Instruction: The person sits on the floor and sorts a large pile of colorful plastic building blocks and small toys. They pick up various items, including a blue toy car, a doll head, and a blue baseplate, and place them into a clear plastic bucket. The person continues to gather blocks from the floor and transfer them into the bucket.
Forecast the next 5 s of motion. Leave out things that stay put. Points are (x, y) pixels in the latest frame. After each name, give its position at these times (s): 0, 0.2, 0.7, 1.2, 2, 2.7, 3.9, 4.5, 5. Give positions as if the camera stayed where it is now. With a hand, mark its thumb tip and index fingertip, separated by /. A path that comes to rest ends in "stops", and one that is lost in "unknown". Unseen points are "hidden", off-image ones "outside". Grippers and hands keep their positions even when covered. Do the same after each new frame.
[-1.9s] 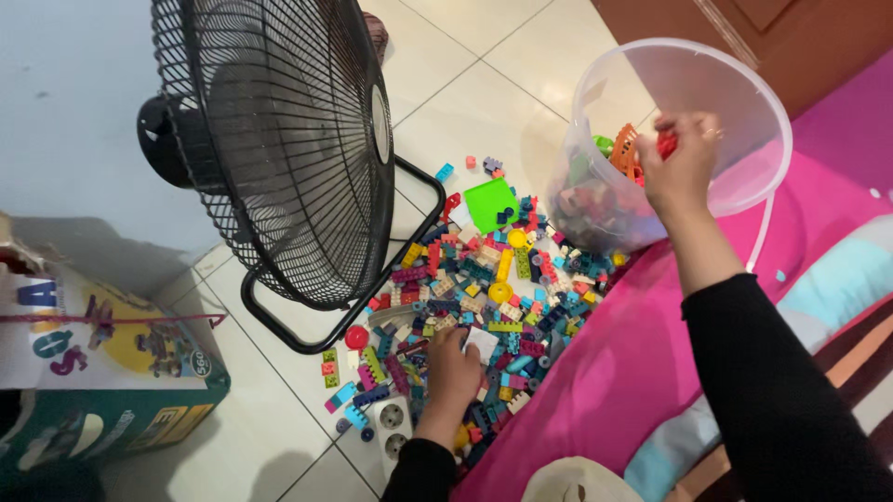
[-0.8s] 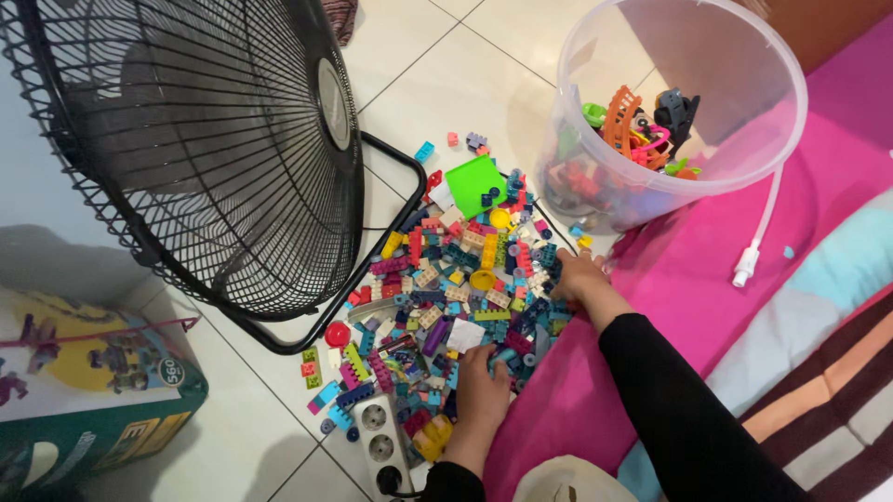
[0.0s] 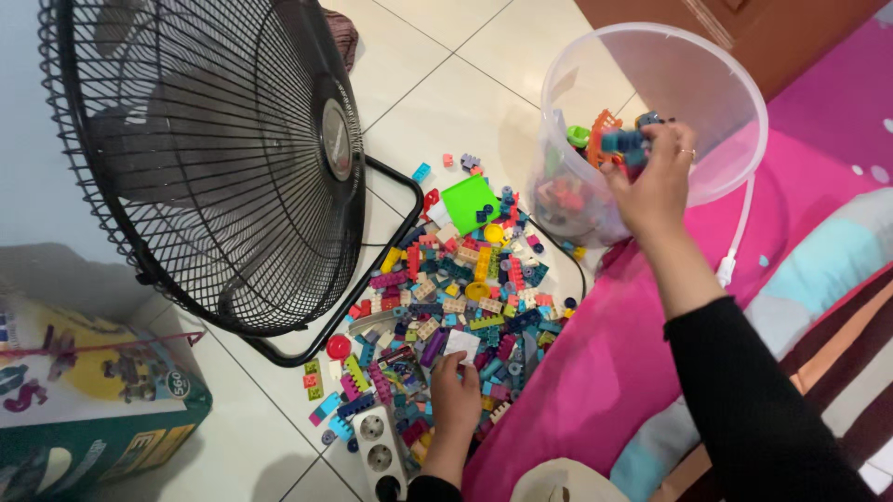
blue toy car: (627, 144) (588, 125) hidden hidden hidden hidden hidden hidden hidden
handful of red and dark blocks: hidden hidden (521, 268) (544, 221) hidden hidden hidden hidden hidden
gray and teal toy pieces: hidden hidden hidden hidden hidden hidden (536, 335) (514, 318) (537, 272)
left hand: (471, 365)/(464, 354) (462, 366)/(455, 356) (455, 366)/(449, 356) (456, 361)/(451, 350) (400, 383)/(354, 388) (427, 387)/(387, 385) (457, 409)/(395, 376) (449, 393)/(400, 377) (451, 395)/(399, 375)
right hand: (608, 167)/(646, 133) (644, 156)/(670, 135) (501, 292)/(517, 248) (538, 231)/(551, 209) (519, 330)/(536, 273) (516, 329)/(509, 303) (610, 190)/(619, 173) (514, 349)/(494, 319) (539, 253)/(544, 247)

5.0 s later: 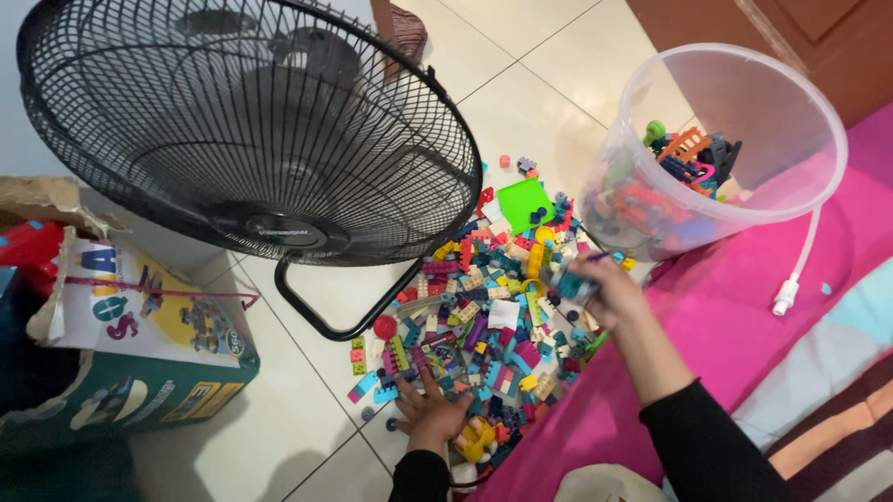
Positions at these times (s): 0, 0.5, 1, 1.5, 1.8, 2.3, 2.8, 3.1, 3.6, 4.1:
gray and teal toy pieces: (572, 283) (738, 133) hidden hidden hidden hidden hidden hidden hidden hidden
white square piece with blocks: (502, 315) (502, 315) (502, 315) (502, 315) (517, 301) (783, 132) (702, 158) stops
right hand: (576, 264)/(581, 259) (803, 130)/(767, 125) (592, 242)/(589, 240) (505, 339)/(503, 298) (517, 315)/(520, 293) (732, 127)/(737, 125) (657, 192)/(667, 187) (472, 355)/(479, 292) (496, 348)/(489, 325) (555, 264)/(556, 262)

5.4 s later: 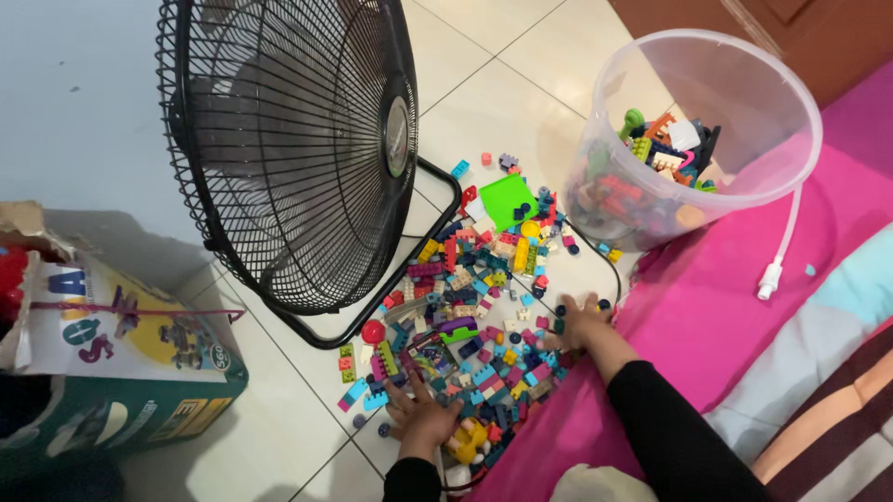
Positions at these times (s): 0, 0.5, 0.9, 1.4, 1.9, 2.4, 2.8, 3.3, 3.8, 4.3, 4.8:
green baseplate: (507, 201) (507, 201) (507, 201) (507, 201) (507, 201) (507, 201) (511, 215) (520, 250) (515, 256) stops
handful of cream and yellow blocks: hidden (544, 323) (604, 244) (690, 164) hidden hidden hidden hidden hidden hidden hidden
teal wheeled toy piece: hidden hidden hidden hidden hidden hidden hidden hidden (516, 245) (657, 157) (657, 157)
right hand: (540, 346)/(564, 292) (543, 339)/(540, 327) (600, 236)/(606, 224) (680, 157)/(712, 142) (551, 255)/(551, 240) (505, 249)/(502, 243) (510, 278)/(512, 249) (511, 291)/(505, 282) (535, 253)/(534, 240) (641, 204)/(640, 200) (512, 279)/(555, 239)

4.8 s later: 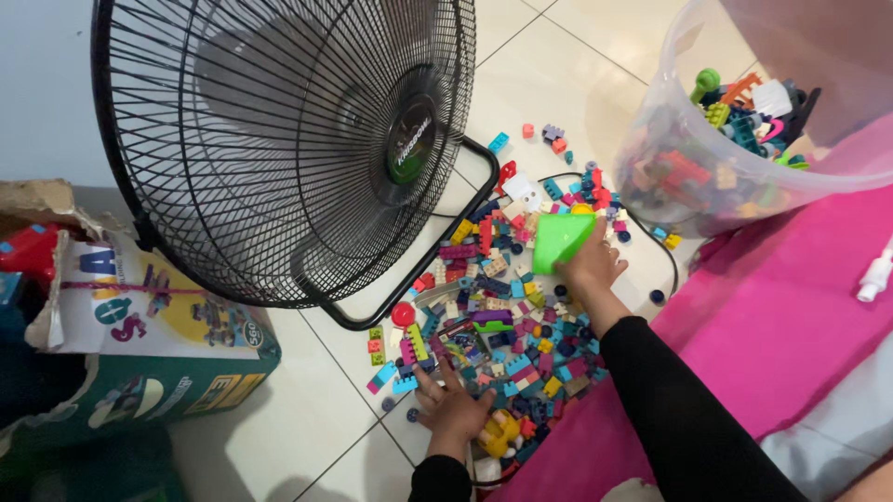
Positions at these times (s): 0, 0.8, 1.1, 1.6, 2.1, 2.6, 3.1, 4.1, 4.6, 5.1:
green baseplate: (562, 241) (770, 85) (713, 155) stops
large yellow block: (582, 292) (582, 292) (582, 292) (569, 289) (752, 132) (767, 169) (778, 198) stops
handful of dark blue blocks: hidden hidden hidden hidden hidden hidden (546, 329) (800, 123) hidden hidden
left hand: (494, 391)/(437, 358) (497, 391)/(442, 359) (499, 389)/(442, 357) (497, 388)/(440, 357) (497, 387)/(441, 356) (497, 386)/(441, 354) (499, 387)/(444, 355) (499, 383)/(445, 350) (502, 327)/(466, 305) (477, 375)/(465, 333)
right hand: (554, 263)/(605, 220) (798, 119)/(802, 100) (621, 229)/(624, 213) (569, 305)/(564, 276) (719, 151)/(759, 133) (727, 152)/(760, 118) (575, 397)/(519, 336) (758, 145)/(786, 129) (554, 323)/(548, 305) (523, 409)/(477, 354)

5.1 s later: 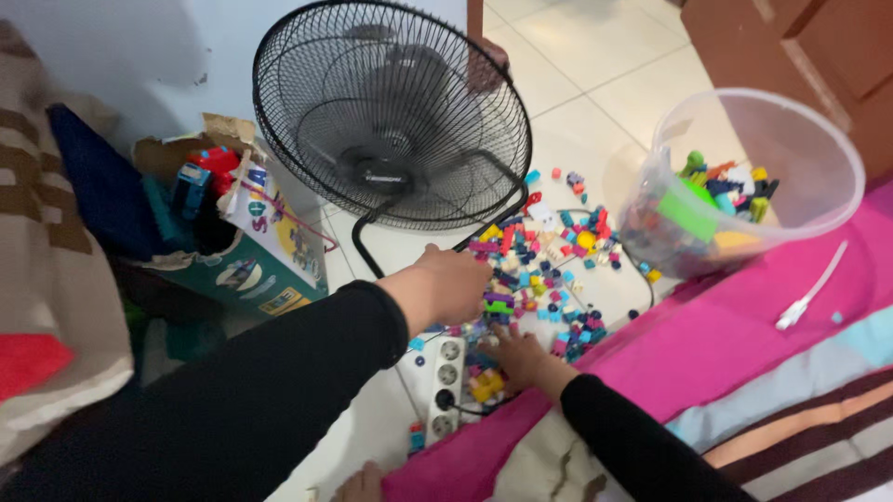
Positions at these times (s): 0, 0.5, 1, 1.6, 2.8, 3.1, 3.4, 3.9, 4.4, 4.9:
yellow toy figure: (486, 385) (482, 370) (479, 356) (656, 192) hidden hidden hidden hidden hidden hidden
handful of teal and coral blocks: hidden hidden hidden hidden hidden hidden (531, 343) (709, 174) (727, 206) (727, 206)
left hand: (480, 310)/(477, 286) (468, 362)/(468, 347) (441, 367)/(442, 351) (444, 370)/(445, 357) (443, 377)/(445, 357) (446, 376)/(446, 355) (446, 374)/(447, 351) (448, 376)/(449, 358) (442, 377)/(442, 360) (445, 377)/(444, 364)
right hand: (510, 399)/(480, 347) (486, 429)/(454, 390) (488, 389)/(471, 359) (640, 203)/(675, 184) (504, 372)/(517, 318) (500, 370)/(520, 324) (511, 360)/(527, 322) (674, 188)/(736, 164) (807, 198)/(818, 202) (527, 280)/(533, 258)

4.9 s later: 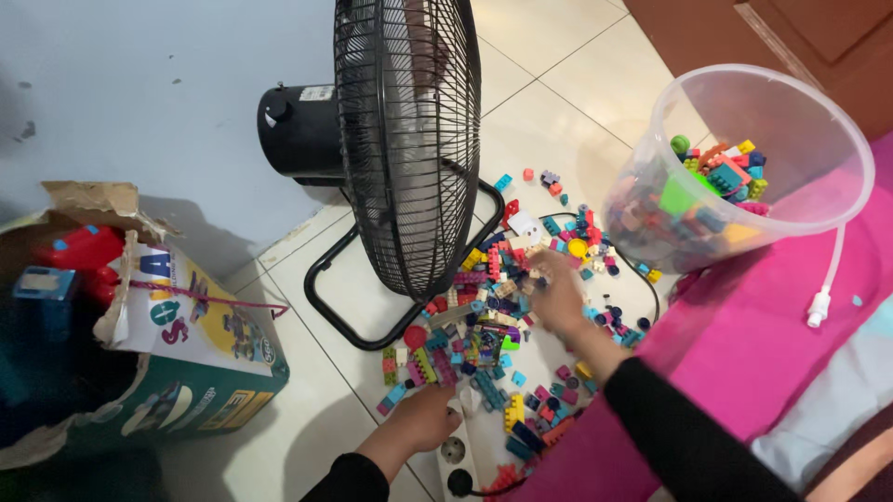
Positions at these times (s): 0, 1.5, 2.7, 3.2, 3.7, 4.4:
orange printed card with blocks: (486, 343) (757, 179) (736, 194) stops
handful of yellow and teal blocks: hidden hidden (590, 330) (574, 332) (742, 157) hidden
right hand: (529, 288)/(534, 261) (762, 157)/(751, 157) (573, 351)/(593, 306) (567, 350)/(573, 335) (712, 171)/(736, 162) (575, 297)/(582, 271)

